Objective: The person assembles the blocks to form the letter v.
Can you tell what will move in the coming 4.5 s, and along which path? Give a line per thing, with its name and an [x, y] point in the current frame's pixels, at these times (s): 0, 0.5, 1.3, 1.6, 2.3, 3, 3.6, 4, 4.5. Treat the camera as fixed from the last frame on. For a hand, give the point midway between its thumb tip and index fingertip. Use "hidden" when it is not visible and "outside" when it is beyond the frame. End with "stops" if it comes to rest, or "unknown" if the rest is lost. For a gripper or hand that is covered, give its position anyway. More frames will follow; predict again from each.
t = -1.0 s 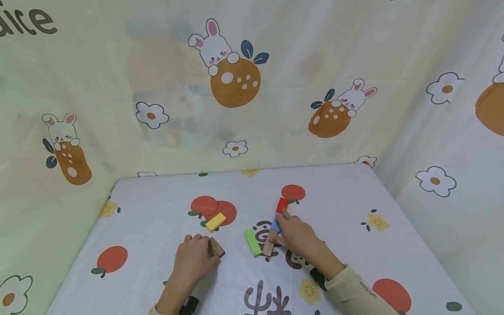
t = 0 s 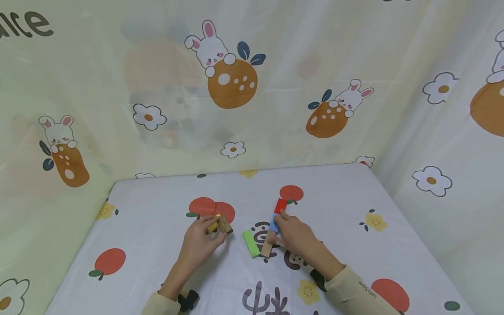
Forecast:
dark brown wooden block: [225, 226] [233, 218] [239, 217] [240, 218] [242, 222] stops
left hand: [231, 224] [239, 217] [245, 216] [247, 218] [249, 221] stops

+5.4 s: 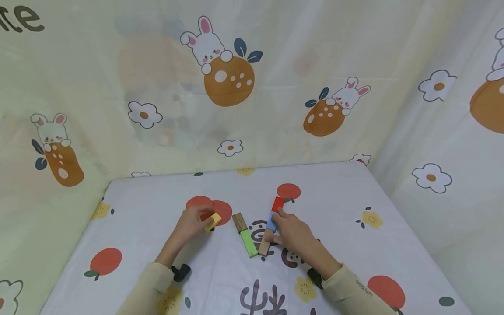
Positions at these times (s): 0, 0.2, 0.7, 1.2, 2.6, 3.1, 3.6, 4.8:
yellow block: [213, 221] [213, 221] [211, 221] [211, 222] [213, 217] [221, 207] [221, 203] [231, 204]
left hand: [223, 213] [223, 213] [220, 216] [221, 218] [221, 215] [228, 206] [228, 202] [240, 203]

